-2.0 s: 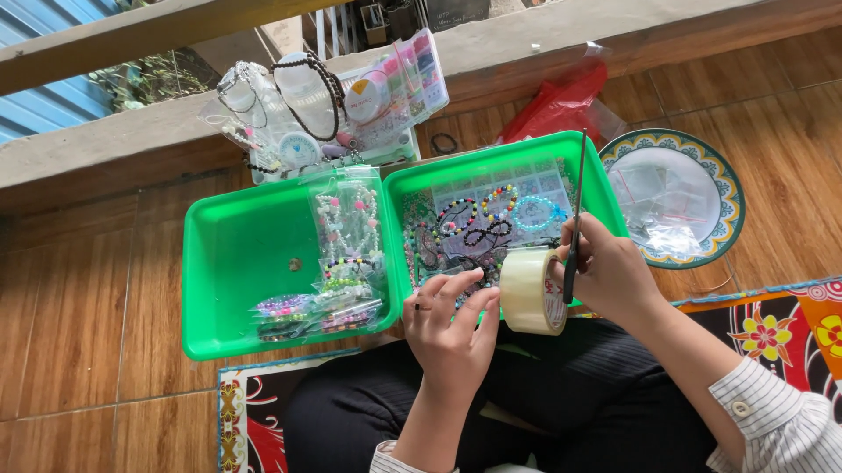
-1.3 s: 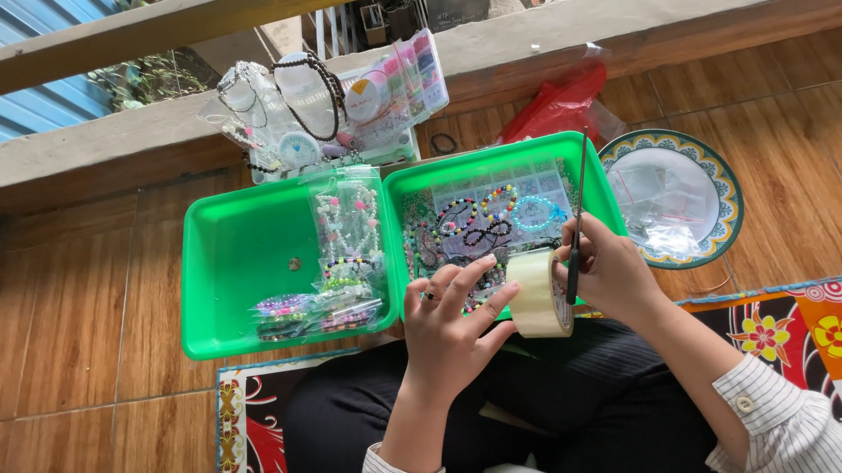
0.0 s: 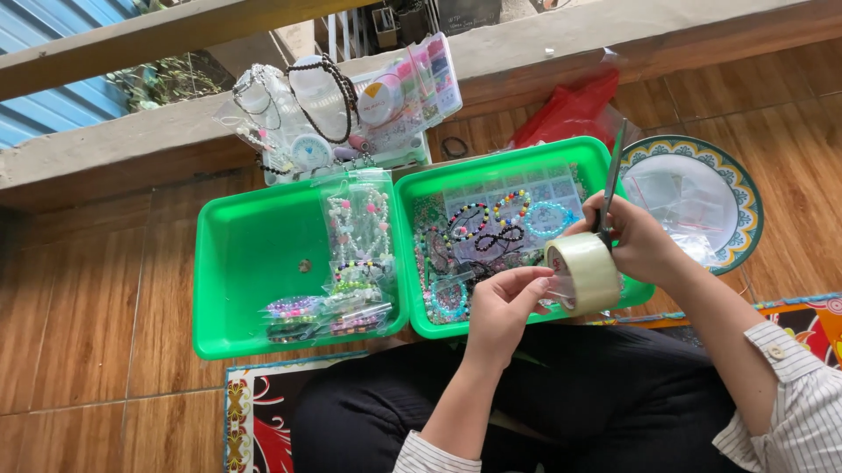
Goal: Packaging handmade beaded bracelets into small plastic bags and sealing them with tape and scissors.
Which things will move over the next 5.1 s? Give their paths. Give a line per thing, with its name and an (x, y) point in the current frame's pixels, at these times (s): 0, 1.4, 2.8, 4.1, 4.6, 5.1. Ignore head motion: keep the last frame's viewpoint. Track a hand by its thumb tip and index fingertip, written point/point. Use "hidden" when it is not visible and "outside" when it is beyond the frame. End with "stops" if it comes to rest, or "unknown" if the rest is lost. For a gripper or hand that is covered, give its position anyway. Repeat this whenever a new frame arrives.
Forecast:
roll of clear tape: (583, 273) (579, 261) (570, 263) (564, 268) stops
black-handled scissors: (608, 206) (565, 380) (548, 372) (584, 370) (616, 262) (615, 267)
small piece of clear tape: hidden (552, 288) (537, 286) (522, 297) (363, 302) (378, 298)
left hand: (548, 282)/(551, 272) (543, 280)/(547, 279) (533, 286)/(534, 273) (513, 304)/(510, 275) (367, 311)/(339, 269) (390, 305)/(361, 261)
right hand: (581, 251)/(590, 221) (564, 433)/(542, 406) (538, 404)/(522, 383) (564, 414)/(552, 380) (653, 280)/(665, 278) (461, 266)/(458, 270)

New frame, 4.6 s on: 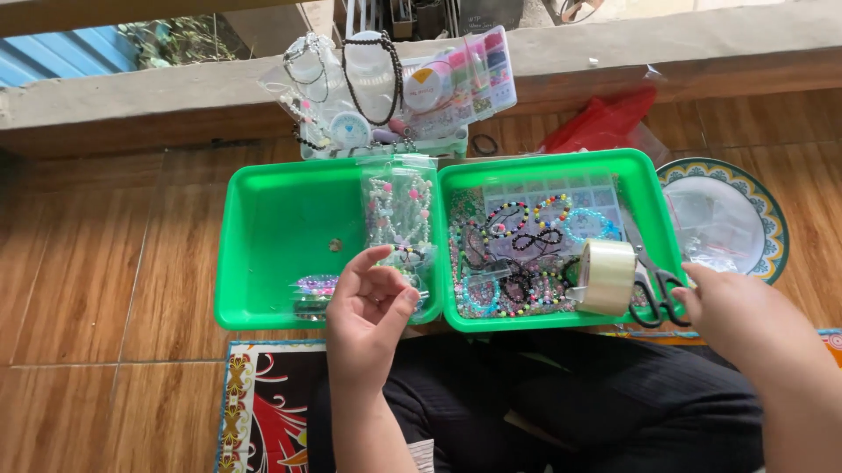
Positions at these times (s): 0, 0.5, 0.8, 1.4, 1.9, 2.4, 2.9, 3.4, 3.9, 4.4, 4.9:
small bag with multicolored bracelet: (524, 298) (513, 306) (507, 310) (531, 328) (527, 340) (531, 341) (531, 339) (532, 331) (541, 336) (537, 329) (540, 337)
small piece of clear tape: (412, 286) (427, 283) (481, 276) (510, 291) (499, 287) (500, 284) (517, 296) (514, 300) (509, 295) (511, 293) (520, 299)
left hand: (415, 295)/(390, 250) (439, 291)/(413, 244) (495, 321)/(459, 244) (522, 334)/(447, 242) (518, 333)/(408, 239) (521, 334)/(419, 250) (529, 342)/(461, 267) (522, 336)/(454, 255) (526, 336)/(460, 264) (527, 335)/(472, 277) (532, 337)/(455, 252)
right hand: (685, 295)/(695, 295) (498, 262)/(496, 265) (520, 317)/(510, 305) (545, 344)/(541, 326) (542, 341)/(541, 311) (547, 343)/(540, 318) (542, 350)/(541, 325) (555, 341)/(560, 303) (565, 335)/(557, 324) (547, 343)/(535, 319) (548, 345)/(547, 328)

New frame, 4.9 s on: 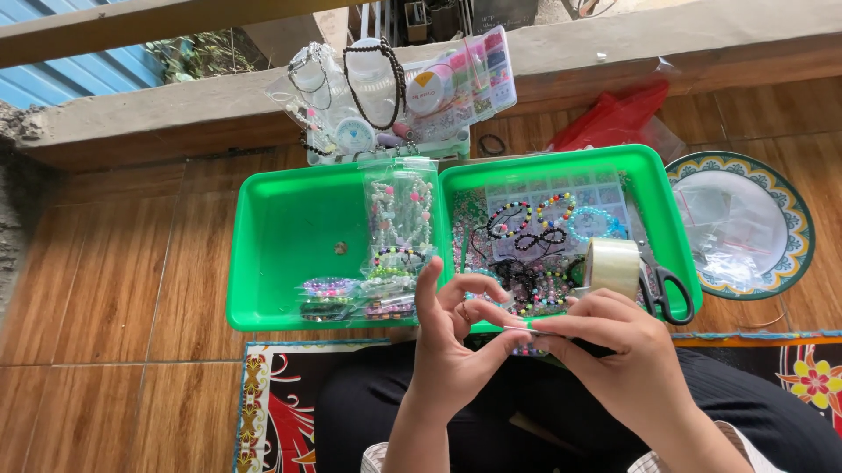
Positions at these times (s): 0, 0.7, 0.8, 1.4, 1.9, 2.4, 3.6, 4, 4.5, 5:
small bag with multicolored bracelet: (530, 340) (559, 390) (558, 386) (526, 435) (503, 439) (494, 437) (526, 330) (526, 338) (522, 329) (494, 340)
small piece of clear tape: (508, 302) (549, 320) (557, 316) (518, 354) hidden hidden hidden hidden hidden hidden
left hand: (523, 340)/(440, 257) (545, 381)/(502, 256) (545, 379)/(495, 252) (503, 392)/(474, 246) (493, 391)/(479, 258) (496, 384)/(484, 256) (529, 307)/(527, 286) (529, 305)/(528, 296) (524, 319)/(521, 310) (503, 335)/(498, 323)
right hand: (540, 348)/(538, 330) (560, 333)/(554, 319) (567, 329)/(562, 322) (536, 420)/(546, 418) (500, 418)/(511, 416) (496, 404)/(499, 398) (528, 291)/(530, 285) (536, 293)/(534, 290) (532, 319)/(535, 305) (515, 337)/(522, 308)

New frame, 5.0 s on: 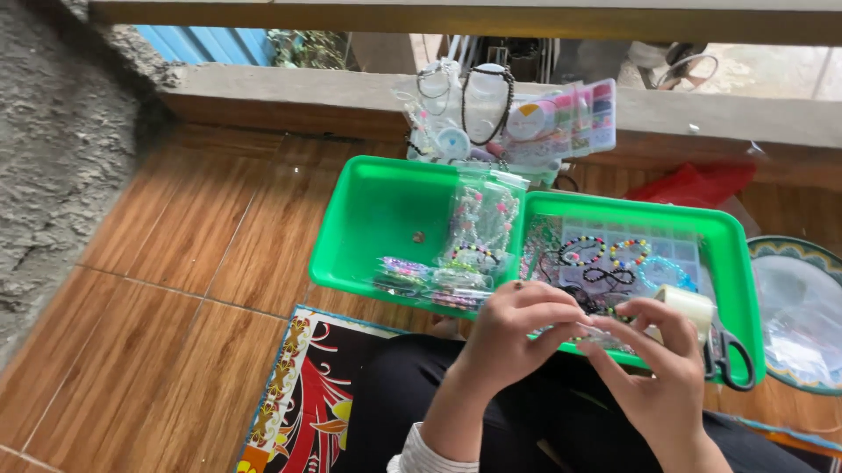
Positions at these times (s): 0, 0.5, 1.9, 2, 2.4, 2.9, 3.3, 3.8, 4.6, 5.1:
small bag with multicolored bracelet: (579, 335) (403, 290) (391, 271) stops
small clear plastic bag: hidden hidden hidden hidden (780, 318) (788, 294) (787, 314) (795, 327) (570, 353) (480, 292)
light blue beaded bracelet: (546, 303) (546, 303) (546, 303) (546, 303) (546, 303) (546, 303) (546, 303) (546, 303) (546, 303) (527, 309)
left hand: (585, 335)/(583, 322) (419, 266)/(424, 264) (618, 288)/(633, 267) (620, 288)/(633, 267) (618, 284)/(628, 269) (618, 285)/(627, 274) (617, 288)/(626, 277) (617, 287)/(624, 280) (574, 337)/(589, 320) (503, 293)/(510, 294)
right hand: (584, 347)/(599, 320) (686, 344)/(692, 306) (799, 321)/(800, 297) (782, 324)/(787, 305) (770, 315)/(786, 317) (824, 316)/(827, 319) (789, 338)/(789, 314) (806, 352)/(808, 357) (596, 324)/(597, 311) (555, 316)/(547, 317)

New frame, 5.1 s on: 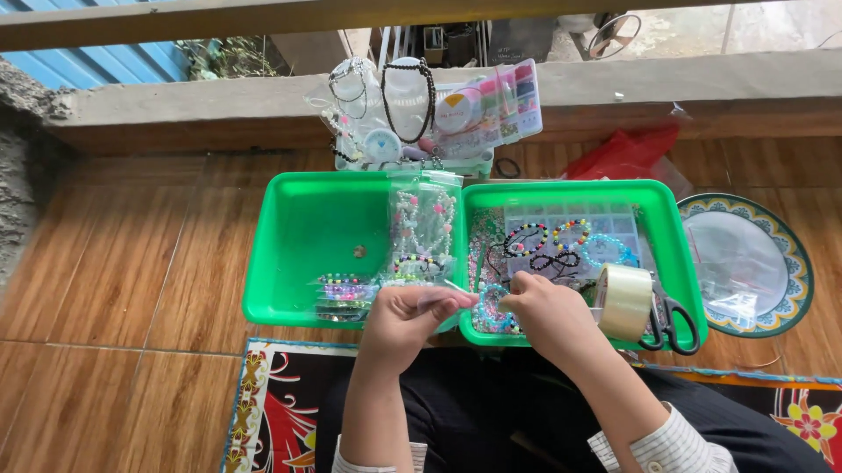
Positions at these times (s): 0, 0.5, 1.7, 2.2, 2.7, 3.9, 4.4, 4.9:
small clear plastic bag: (441, 302) (460, 317) (458, 315) (472, 329) (483, 325) (533, 389) (545, 342) (538, 339)
light blue beaded bracelet: (493, 306) (558, 275) (542, 279) (495, 263) stops
black beaded bracelet: hidden (534, 297) hidden (529, 288) (594, 281) (565, 326) stops
left hand: (464, 300)/(472, 300) (486, 312)/(472, 300) (485, 294)/(493, 292) (492, 292)/(508, 293) (510, 313)/(509, 306) (548, 360)/(552, 369) (546, 328)/(566, 334) (536, 319)/(555, 337)
right hand: (521, 311)/(513, 313) (581, 292)/(581, 280) (562, 291)/(555, 271) (534, 298)/(533, 301) (621, 286)/(608, 287) (577, 354)/(573, 343) (583, 324)/(579, 298) (590, 334)/(590, 321)

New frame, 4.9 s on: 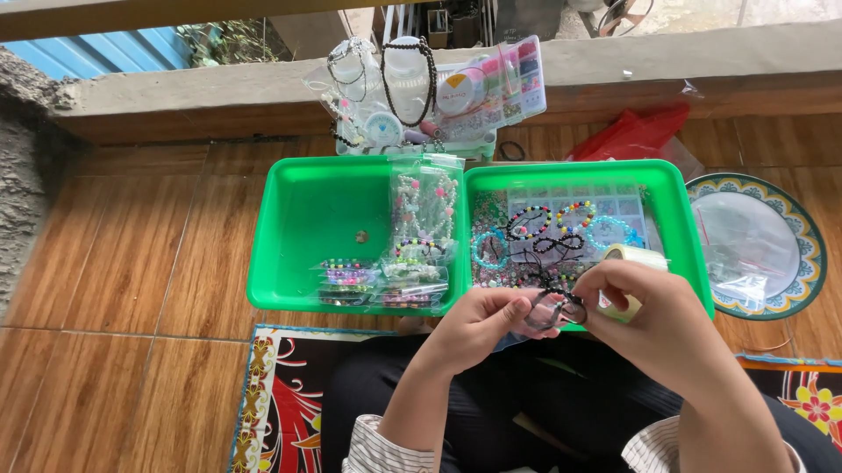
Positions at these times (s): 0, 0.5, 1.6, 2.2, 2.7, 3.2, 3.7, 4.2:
small clear plastic bag: (529, 325) (524, 343) (543, 331) (546, 330) (545, 345) (549, 345) (546, 344) (541, 329)
black beaded bracelet: (555, 309) (562, 320) hidden hidden hidden hidden (549, 338) (545, 318)
left hand: (525, 305)/(546, 323) (531, 311)/(564, 329) (548, 345)/(582, 317) (540, 318)/(575, 288) (558, 318)/(590, 292) (554, 316)/(590, 285) (546, 313)/(581, 279) (539, 294)/(547, 280)
right hand: (582, 319)/(582, 306) (588, 322)/(565, 304) (571, 334)/(559, 322) (558, 360)/(550, 334) (570, 359)/(575, 355) (574, 366)/(557, 337) (581, 343)/(574, 330) (573, 306)/(573, 267)

